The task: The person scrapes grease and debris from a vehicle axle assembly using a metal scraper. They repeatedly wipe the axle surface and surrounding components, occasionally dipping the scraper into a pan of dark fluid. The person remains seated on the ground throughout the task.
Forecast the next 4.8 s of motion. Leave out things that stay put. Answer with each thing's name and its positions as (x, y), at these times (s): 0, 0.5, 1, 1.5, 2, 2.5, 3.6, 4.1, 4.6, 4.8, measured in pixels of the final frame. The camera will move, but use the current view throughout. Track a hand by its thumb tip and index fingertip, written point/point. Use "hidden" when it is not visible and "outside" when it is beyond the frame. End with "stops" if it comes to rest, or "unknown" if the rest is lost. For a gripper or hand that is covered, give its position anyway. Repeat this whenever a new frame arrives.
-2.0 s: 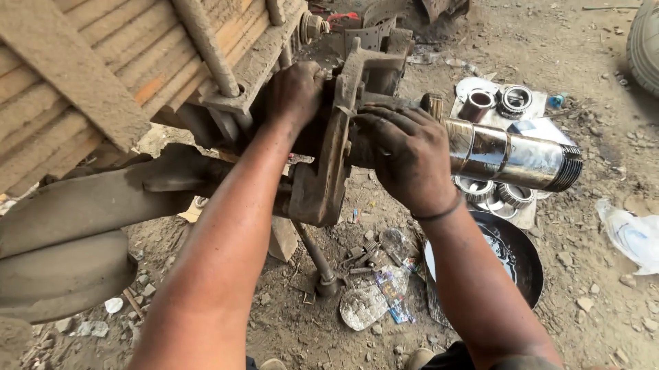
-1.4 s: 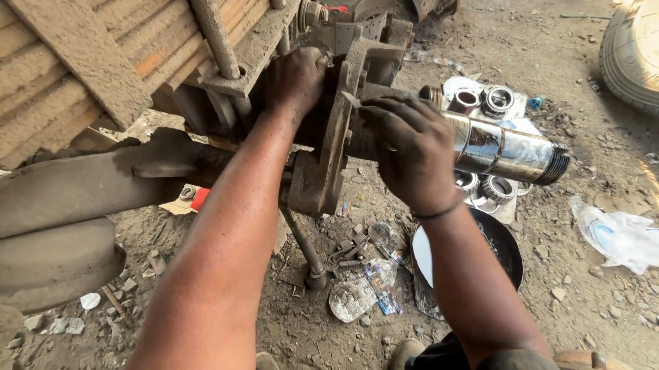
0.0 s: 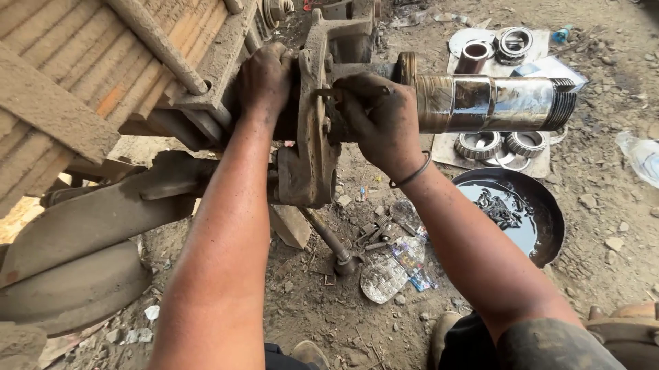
thin flat metal scraper: (352, 91) (349, 126) (345, 127) (350, 121) (357, 111) hidden (371, 128) (389, 122) (386, 115) (373, 129)
left hand: (290, 42)/(283, 66) (287, 61)/(287, 84) (286, 64)/(286, 84) (294, 60)/(294, 78) (297, 61)/(296, 81) (292, 74)/(289, 92) (301, 73)/(276, 59) (318, 69)/(305, 63) (319, 67)/(315, 87) (320, 65)/(315, 88)
right hand: (345, 89)/(337, 82) (329, 129)/(320, 129) (326, 129)/(319, 126) (338, 121)/(328, 123) (336, 107)/(327, 105) (327, 125)/(323, 128) (345, 127)/(341, 129) (370, 116)/(366, 117) (367, 113)/(358, 118) (357, 123)/(353, 123)

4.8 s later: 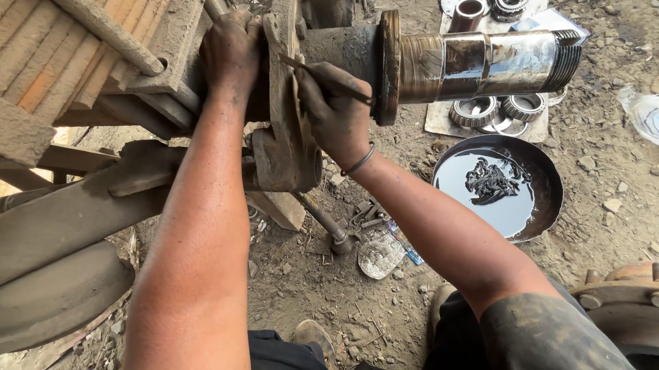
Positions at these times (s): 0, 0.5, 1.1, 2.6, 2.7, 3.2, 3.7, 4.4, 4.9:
thin flat metal scraper: (326, 79) (313, 69) (307, 98) (292, 80) (287, 50) (298, 39) (350, 58) (246, 76) (243, 54)
left hand: (257, 1)/(255, 33) (248, 5)/(252, 25) (248, 1)/(248, 27) (226, 10)/(225, 41) (225, 15)/(225, 45) (217, 27)/(217, 52) (222, 33)/(222, 63) (211, 42)/(214, 65) (209, 45)/(217, 69)
right hand: (303, 72)/(298, 72) (301, 64)/(298, 66) (293, 81)/(295, 83) (267, 53)/(267, 63) (266, 50)/(262, 58) (277, 45)/(274, 45) (322, 67)/(311, 61) (248, 88)/(226, 78) (259, 72)/(244, 72)

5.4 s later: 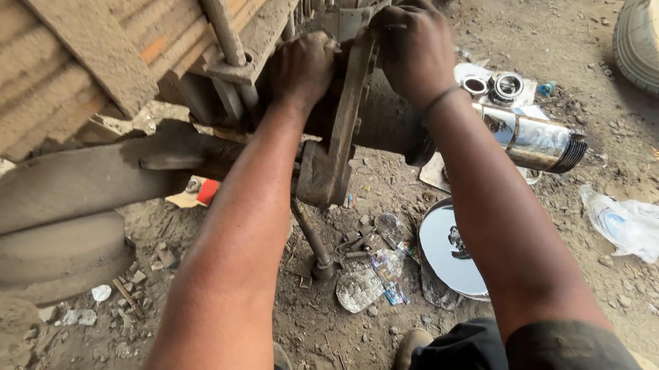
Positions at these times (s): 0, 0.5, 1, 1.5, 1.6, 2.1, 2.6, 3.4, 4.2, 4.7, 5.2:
thin flat metal scraper: (377, 29) (362, 35) (378, 23) (370, 29) (374, 29) (394, 28) (415, 26) hidden (400, 21) (413, 17) (418, 18)
left hand: (325, 32)/(328, 56) (324, 32)/(325, 55) (327, 29)/(328, 49) (320, 24)/(324, 45) (326, 22)/(323, 39) (329, 30)/(326, 55) (330, 34)/(328, 59) (345, 33)/(336, 57) (343, 34)/(337, 57) (335, 39)/(333, 62) (342, 35)/(333, 59)
right hand: (385, 22)/(375, 30) (369, 22)/(365, 29) (382, 19)/(377, 27) (386, 21)/(376, 22) (391, 13)/(383, 12) (408, 29)/(404, 31) (427, 17)/(424, 18) (401, 21)/(405, 34) (394, 16)/(402, 20) (404, 21)/(399, 23) (393, 27)/(394, 33)

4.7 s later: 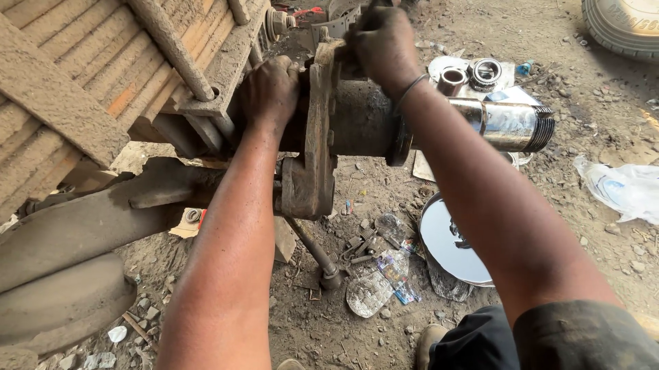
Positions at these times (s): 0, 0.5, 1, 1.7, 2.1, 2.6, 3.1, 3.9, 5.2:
thin flat metal scraper: (360, 25) (363, 25) (376, 25) (352, 39) hidden hidden hidden (358, 32) (369, 80)
left hand: (291, 56)/(292, 78) (297, 52)/(293, 75) (294, 49)/(290, 75) (298, 49)/(294, 74) (301, 39)/(297, 59) (297, 46)/(296, 70) stops
right hand: (353, 30)/(349, 32) (342, 37)/(344, 42) (352, 42)/(353, 38) (346, 32)/(344, 31) (341, 36)/(341, 38) (348, 27)/(349, 31) (347, 32)/(347, 37) (352, 41)/(349, 44) (352, 83)/(348, 86)

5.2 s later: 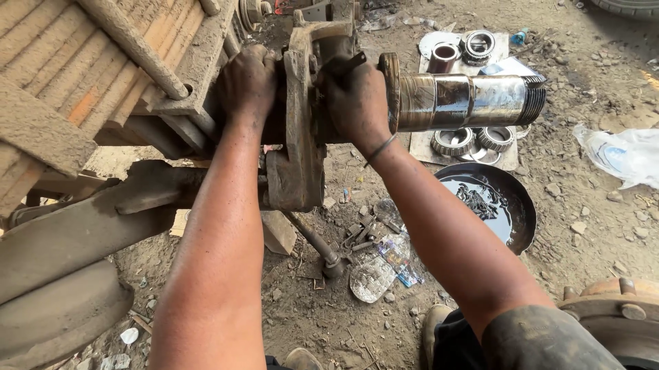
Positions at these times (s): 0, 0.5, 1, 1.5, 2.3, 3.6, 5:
thin flat metal scraper: (344, 68) (370, 110) (357, 172) (370, 175) (358, 172) (340, 157) (347, 155)
left hand: (270, 40)/(268, 67) (283, 41)/(276, 65) (305, 97)/(295, 107) (338, 135)/(302, 129) (334, 130)/(301, 121) (337, 115)/(308, 117) (333, 120)/(307, 117)
right hand: (326, 73)/(323, 75) (358, 122)/(346, 118) (361, 173)/(349, 167) (372, 175)/(368, 172) (366, 181)/(358, 180) (346, 158)/(335, 177) (351, 156)/(338, 161)

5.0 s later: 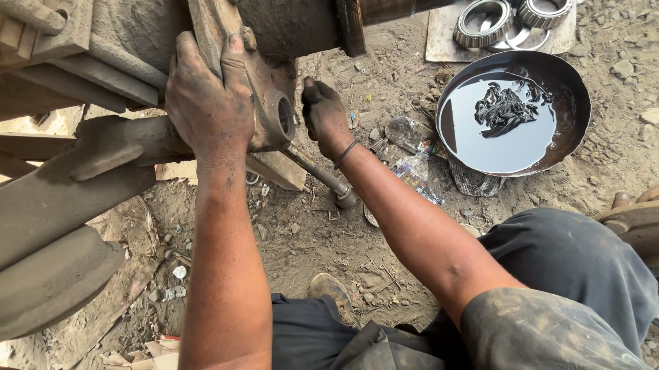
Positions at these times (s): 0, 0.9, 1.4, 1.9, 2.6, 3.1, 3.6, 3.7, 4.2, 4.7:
thin flat metal scraper: (307, 78) (302, 81) (319, 91) (310, 94) (296, 96) (300, 82) (304, 69) (303, 70) (306, 85) (313, 80)
left hand: (232, 34)/(205, 37) (234, 37)/(201, 37) (235, 37)/(204, 38) (234, 38)/(208, 42) (231, 35)/(188, 30) (231, 38)/(189, 28) (232, 39)/(188, 30) (234, 41)/(192, 36) (238, 41)/(203, 40) (238, 43)/(195, 38)
right hand: (308, 79)/(301, 88) (302, 79)/(297, 92) (315, 93)/(310, 106) (311, 94)/(311, 118) (301, 98)/(297, 113) (310, 96)/(305, 118) (310, 69)/(304, 95) (302, 72)/(296, 93) (303, 80)/(301, 110) (314, 78)/(309, 96)

